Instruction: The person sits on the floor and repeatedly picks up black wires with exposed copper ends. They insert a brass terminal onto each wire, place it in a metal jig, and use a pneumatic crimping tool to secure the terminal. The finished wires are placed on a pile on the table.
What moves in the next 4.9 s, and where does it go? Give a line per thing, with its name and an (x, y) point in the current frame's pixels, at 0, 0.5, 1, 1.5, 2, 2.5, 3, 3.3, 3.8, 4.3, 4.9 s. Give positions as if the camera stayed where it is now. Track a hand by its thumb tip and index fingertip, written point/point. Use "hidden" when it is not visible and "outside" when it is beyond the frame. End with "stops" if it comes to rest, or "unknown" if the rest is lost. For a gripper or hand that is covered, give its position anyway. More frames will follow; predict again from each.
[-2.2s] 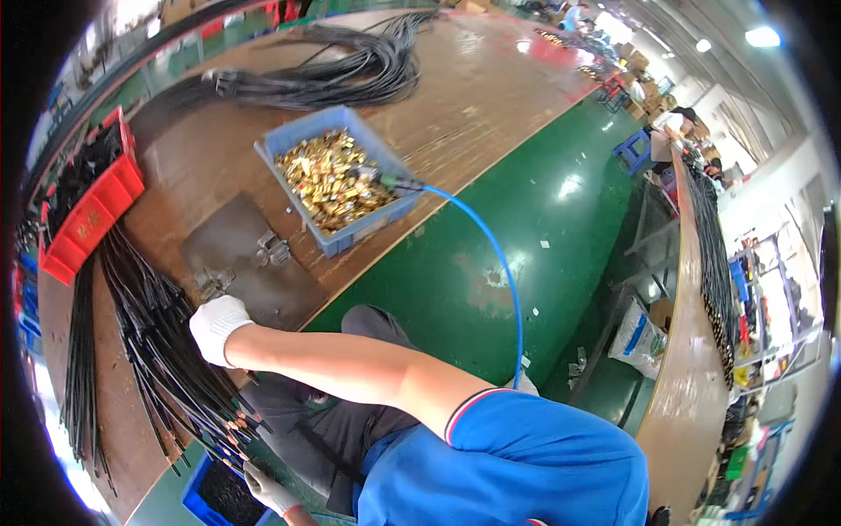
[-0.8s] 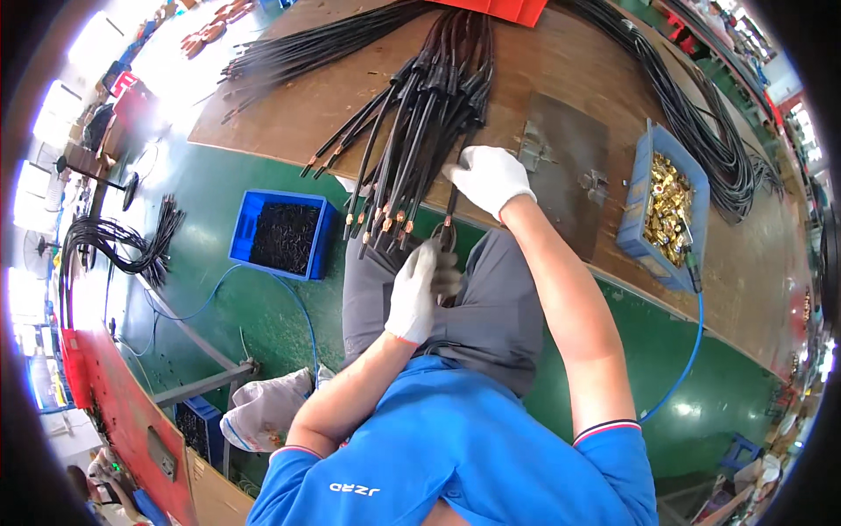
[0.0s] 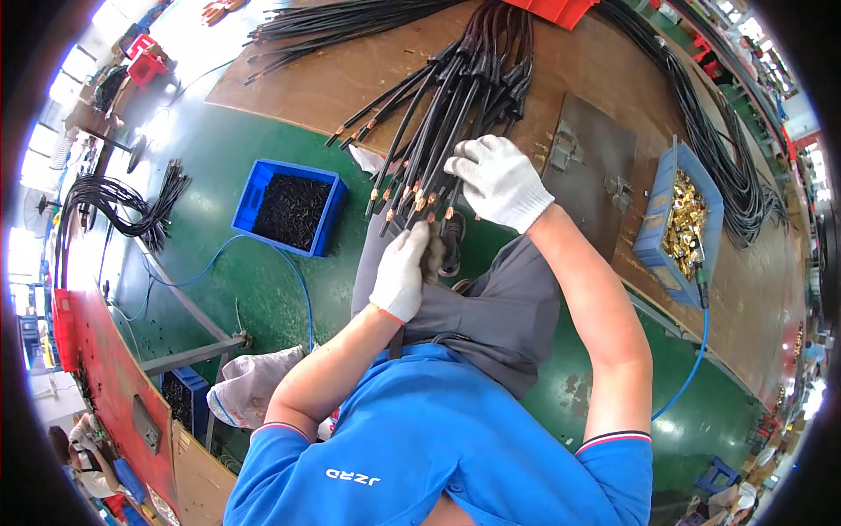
bundle of black cables with copper ends: (467, 105) (449, 96) (460, 102) (461, 99) (465, 103) (466, 103) (473, 100) stops
left hand: (425, 228)/(439, 233) (415, 218)/(416, 236) (416, 234)/(427, 228) (423, 205)/(437, 217) (430, 257)/(435, 282) (254, 221)/(271, 229) (438, 238)/(421, 217) (421, 241)/(419, 235) (425, 202)/(437, 211) (432, 209)/(435, 236) (434, 211)/(443, 225)
right hand: (467, 182)/(453, 165) (435, 200)/(426, 189) (462, 179)/(457, 163) (458, 189)/(453, 173) (462, 195)/(459, 183) (462, 183)/(460, 164) (461, 190)/(441, 176) (460, 192)/(450, 180) (457, 192)/(444, 175) (451, 192)/(446, 179) (458, 194)/(449, 183)

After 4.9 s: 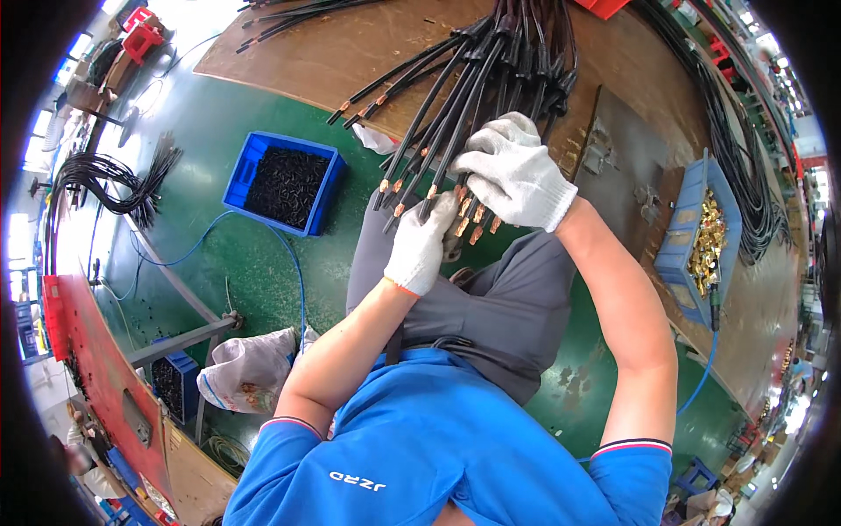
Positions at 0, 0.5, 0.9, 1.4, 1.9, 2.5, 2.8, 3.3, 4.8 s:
bundle of black cables with copper ends: (499, 82) (498, 84) (499, 83) (504, 75) (500, 76) (505, 73) (509, 74) (505, 74) (509, 64)
left hand: (445, 197)/(454, 214) (447, 194)/(457, 216) (416, 221)/(433, 226) (451, 178)/(457, 180) (373, 233)/(385, 253) (393, 185)/(407, 192) (410, 194)/(417, 220) (292, 192)/(280, 191) (287, 157)/(279, 155)
right hand: (475, 182)/(466, 168) (472, 179)/(463, 164) (471, 176)/(472, 166) (468, 159)/(455, 143) (474, 161)/(465, 147) (451, 159)/(433, 131) (446, 164)/(427, 132) (447, 162)/(428, 123) (428, 144)/(429, 128)

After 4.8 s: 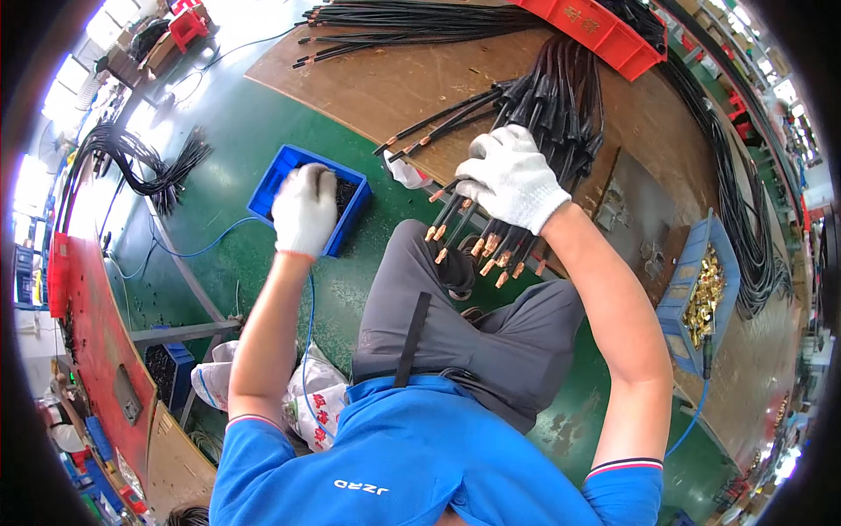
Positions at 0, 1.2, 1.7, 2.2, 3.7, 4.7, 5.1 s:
bundle of black cables with copper ends: (545, 125) (542, 121) (546, 136) (540, 135) (505, 134) (530, 118) (530, 118)
black Y-branched cable: hidden hidden hidden hidden (557, 180) (604, 153) (520, 104)
left hand: (333, 177)/(324, 173) (429, 159)/(427, 185) (332, 188)/(336, 212) (366, 143)/(356, 132) (549, 98)/(535, 63) (581, 185)/(589, 151) (543, 195)/(566, 185)
right hand: (465, 188)/(467, 174) (455, 154)/(437, 141) (442, 151)/(431, 137) (589, 160)/(594, 154) (510, 246)/(518, 241) (520, 222)/(502, 225) (557, 220)/(551, 212)

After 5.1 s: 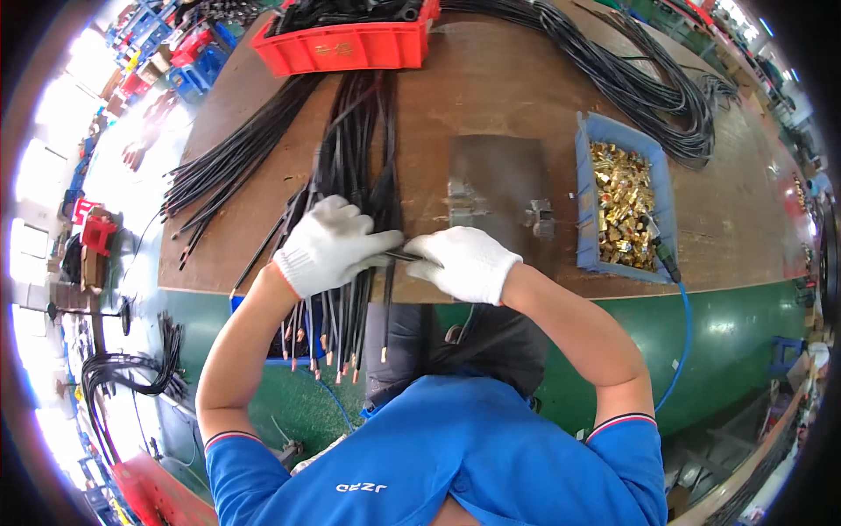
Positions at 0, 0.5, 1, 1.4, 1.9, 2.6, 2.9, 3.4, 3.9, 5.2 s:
black Y-branched cable: (313, 204) (310, 172) (303, 172) (305, 172) (306, 172) (307, 172) (307, 172) (306, 172) (305, 174) (314, 164)
brass terminal: hidden hidden (628, 185) (644, 157) (514, 197) (484, 198) (482, 196) (481, 196) (476, 203) (461, 208)
left hand: (382, 259)/(394, 236) (414, 238)/(425, 224) (428, 221)/(432, 207) (430, 220)/(444, 202) (445, 212)/(456, 196) (446, 204)/(463, 183) (445, 203)/(464, 180) (443, 205)/(464, 182) (446, 211)/(460, 191) (436, 218)/(444, 207)
right hand: (410, 267)/(409, 255) (459, 239)/(468, 238) (622, 191)/(631, 176) (649, 163)/(650, 150) (525, 189)/(513, 179) (499, 189)/(480, 188) (498, 186)/(477, 186) (497, 189)/(477, 188) (485, 198)/(476, 197) (469, 204)/(471, 196)

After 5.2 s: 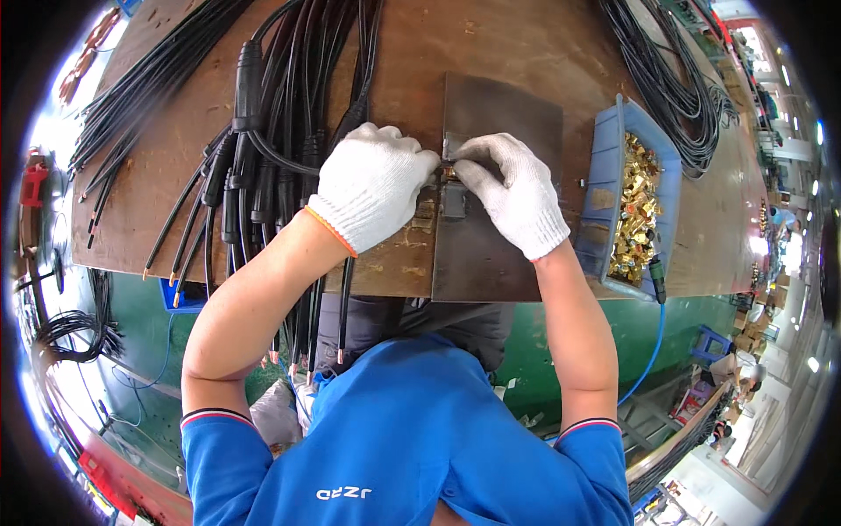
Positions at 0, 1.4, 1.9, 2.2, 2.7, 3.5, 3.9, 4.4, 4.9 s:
black Y-branched cable: (247, 92) (256, 85) (260, 83) (255, 80) (258, 86) (267, 85) (256, 87) (251, 90) (247, 91)
pneumatic driver with blue hose: (654, 267) (657, 246) (672, 199) (667, 206) (659, 197) (716, 192) (737, 230) (597, 150) (573, 139)
left hand: (411, 179)/(422, 164) (420, 168)/(414, 159) (424, 167)/(416, 160) (421, 169)/(412, 162) (425, 167)/(416, 163) (429, 176)/(422, 170) (424, 173)/(425, 164) stops
right hand: (460, 170)/(463, 158) (639, 255)/(650, 219) (688, 216)/(685, 203) (669, 223)/(677, 211) (665, 190)/(652, 194) (713, 171)/(723, 182) (775, 226)/(765, 206) (579, 114)/(596, 83) (505, 157)/(525, 110)

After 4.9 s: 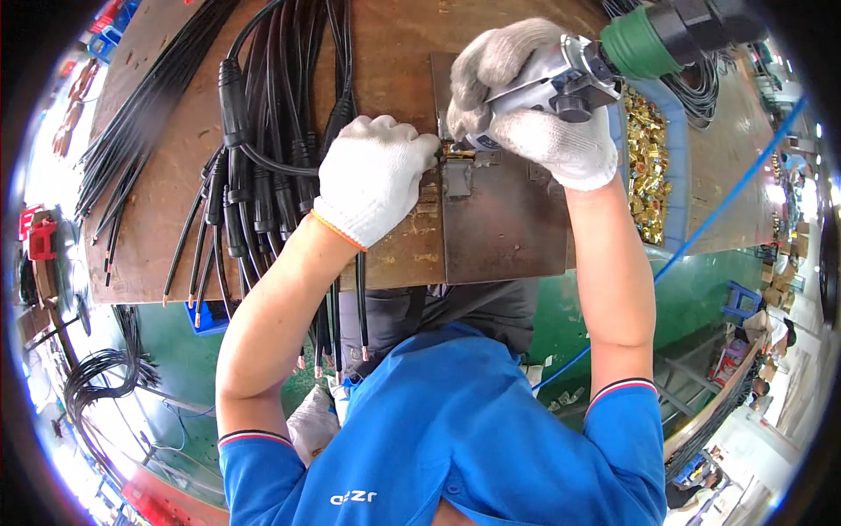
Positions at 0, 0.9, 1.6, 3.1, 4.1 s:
black Y-branched cable: (233, 108) (230, 105) (219, 112) (227, 137) (438, 215)
brass terminal: (456, 150) (455, 151) (447, 146) (493, 178) (589, 236)
pneumatic driver with blue hose: (552, 85) (523, 83) (714, 122) (677, 177) (677, 177)
left hand: (421, 161)/(424, 147) (414, 158)/(419, 155) (419, 155)/(419, 141) (450, 202)/(446, 187) (419, 234)/(437, 181)
right hand: (494, 123)/(503, 70) (456, 90)/(477, 61) (751, 93)/(739, 80) (504, 173)/(487, 163) (606, 249)/(588, 215)

